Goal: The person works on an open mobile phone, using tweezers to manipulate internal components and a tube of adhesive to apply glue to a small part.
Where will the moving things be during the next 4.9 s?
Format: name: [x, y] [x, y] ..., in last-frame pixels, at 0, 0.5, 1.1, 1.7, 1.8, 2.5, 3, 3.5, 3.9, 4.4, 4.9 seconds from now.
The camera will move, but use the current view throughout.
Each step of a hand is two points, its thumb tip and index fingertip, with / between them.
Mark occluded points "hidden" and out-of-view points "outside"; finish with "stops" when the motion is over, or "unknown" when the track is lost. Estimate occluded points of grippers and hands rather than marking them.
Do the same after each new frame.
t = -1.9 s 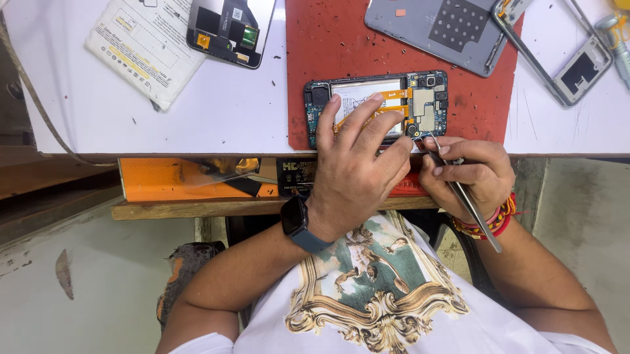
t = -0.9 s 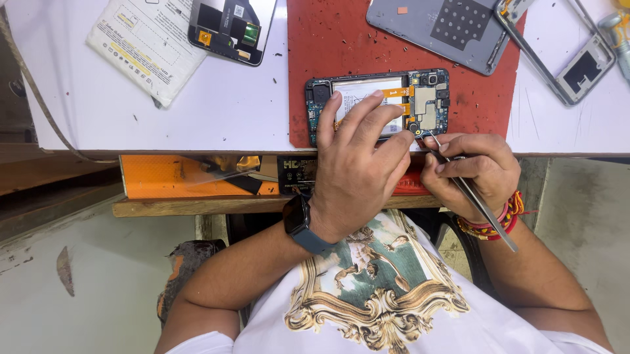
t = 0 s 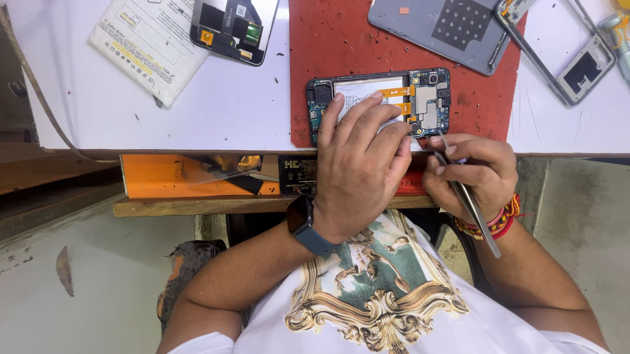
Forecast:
metal tweezers: [470, 200] [442, 195] [438, 191] [435, 191] [434, 191] [426, 191] [422, 192] stops
left hand: [408, 143]/[406, 128] [405, 145]/[406, 132] [396, 148]/[407, 123] [384, 144]/[398, 118] [383, 144]/[396, 119] [372, 166]/[386, 130] [356, 167]/[379, 133] [356, 147]/[355, 133] [326, 145]/[337, 100] [348, 151]/[341, 100] [362, 146]/[348, 101]
right hand: [430, 154]/[446, 167] [421, 155]/[418, 141] [414, 161]/[417, 136] [423, 156]/[417, 129] [420, 157]/[414, 130] [420, 159]/[406, 133] [416, 161]/[404, 133] stops

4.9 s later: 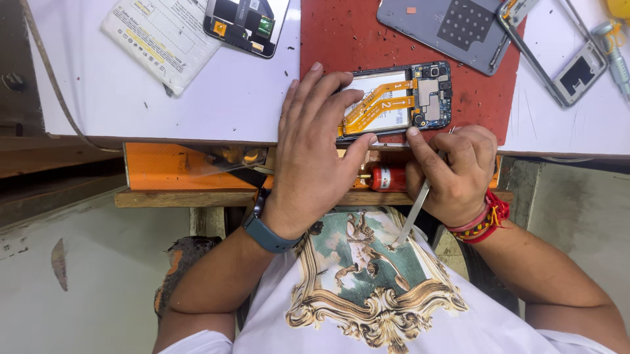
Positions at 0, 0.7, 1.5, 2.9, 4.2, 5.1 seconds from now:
metal tweezers: [424, 189] [413, 185] [414, 184] [428, 185] [499, 176] [513, 167]
left hand: [369, 140]/[356, 95] [370, 139]/[358, 96] [371, 138]/[358, 91] [393, 135]/[368, 88] [418, 130]/[394, 75] [420, 130]/[397, 76]
right hand: [418, 160]/[410, 132] [400, 160]/[396, 126] [398, 158]/[393, 127] [415, 152]/[426, 128] [494, 152]/[482, 152] [452, 134]/[474, 144]

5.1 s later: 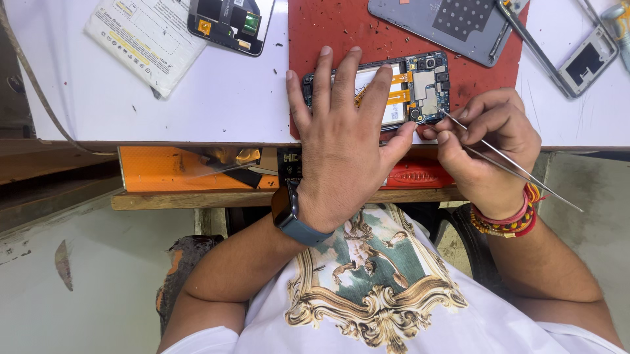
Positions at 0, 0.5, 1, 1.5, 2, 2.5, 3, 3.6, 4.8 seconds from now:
metal tweezers: [509, 164] [507, 164] [500, 166] [492, 169] [489, 170] [485, 174] [481, 175] stops
right hand: [445, 130]/[468, 140] [446, 129]/[468, 143] [446, 129]/[469, 146] [442, 130]/[464, 151] [442, 129]/[465, 151] [441, 130]/[463, 151] stops

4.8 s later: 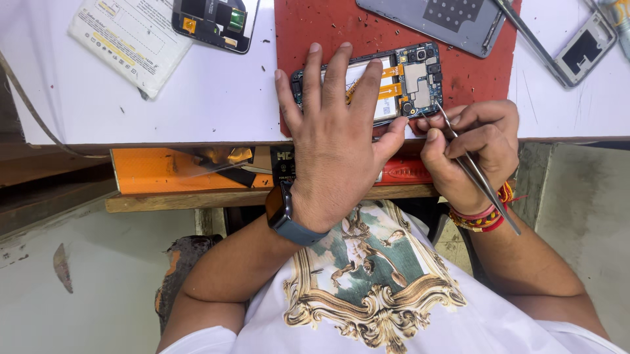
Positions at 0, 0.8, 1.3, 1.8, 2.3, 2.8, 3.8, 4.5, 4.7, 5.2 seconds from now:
metal tweezers: [475, 171] [475, 171] [475, 172] [474, 173] [470, 174] [510, 171] [390, 194] [385, 190] [384, 188] [394, 182]
left hand: [402, 124]/[374, 65] [404, 124]/[373, 66] [403, 124]/[374, 66] [406, 122]/[374, 65] [405, 122]/[373, 66] [409, 135]/[378, 57] [346, 144]/[331, 78] [340, 141]/[329, 81] stops
right hand: [432, 126]/[454, 146] [430, 126]/[453, 147] [429, 130]/[453, 148] [428, 131]/[451, 150] [425, 132]/[450, 149] [479, 130]/[508, 127] [396, 182]/[375, 134] [386, 176]/[373, 131] [386, 175]/[372, 129] [391, 176]/[381, 126]

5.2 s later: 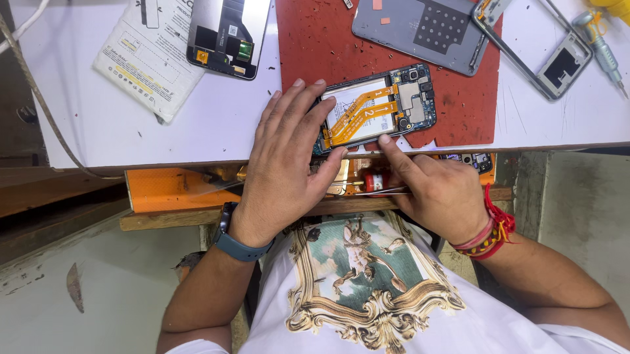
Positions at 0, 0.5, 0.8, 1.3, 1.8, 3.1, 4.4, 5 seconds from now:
metal tweezers: [396, 190] [415, 189] [417, 187] [417, 188] [409, 201] [417, 145] [402, 165] [404, 162]
right hand: [393, 184]/[381, 137] [410, 176]/[399, 130] [415, 176]/[402, 128] [413, 172]/[402, 124] [400, 189]/[397, 147] [386, 140]/[398, 124] [395, 151]/[395, 133] [396, 146]/[399, 132]

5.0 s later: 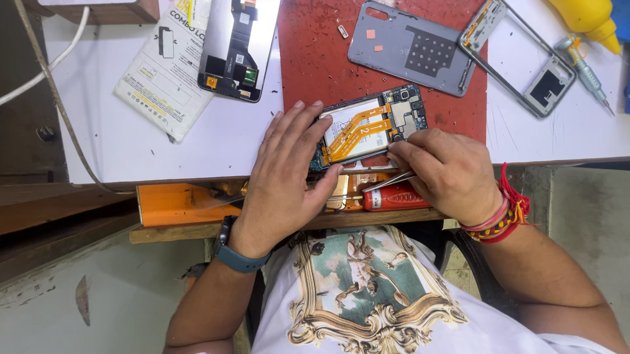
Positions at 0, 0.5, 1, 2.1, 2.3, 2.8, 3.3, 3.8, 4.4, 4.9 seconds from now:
metal tweezers: [401, 177] [401, 176] [425, 204] [462, 199] [511, 193] [516, 163] [514, 156] [510, 157] [513, 157] [520, 155]
left hand: [336, 167]/[327, 116] [332, 174]/[328, 115] [327, 178]/[326, 115] [322, 181]/[326, 159] [324, 182]/[321, 156] [327, 179]/[323, 146] [327, 181]/[323, 147] [322, 185]/[318, 148] [320, 183]/[319, 150] [318, 183]/[301, 134]
right hand: [393, 161]/[395, 148] [394, 158]/[397, 147] [401, 192]/[410, 183] [439, 201]/[440, 181] [510, 200]/[472, 185] [543, 165]/[485, 164] [542, 156]/[482, 160] [537, 158]/[478, 163] [538, 159]/[478, 162] [489, 156]/[483, 151]

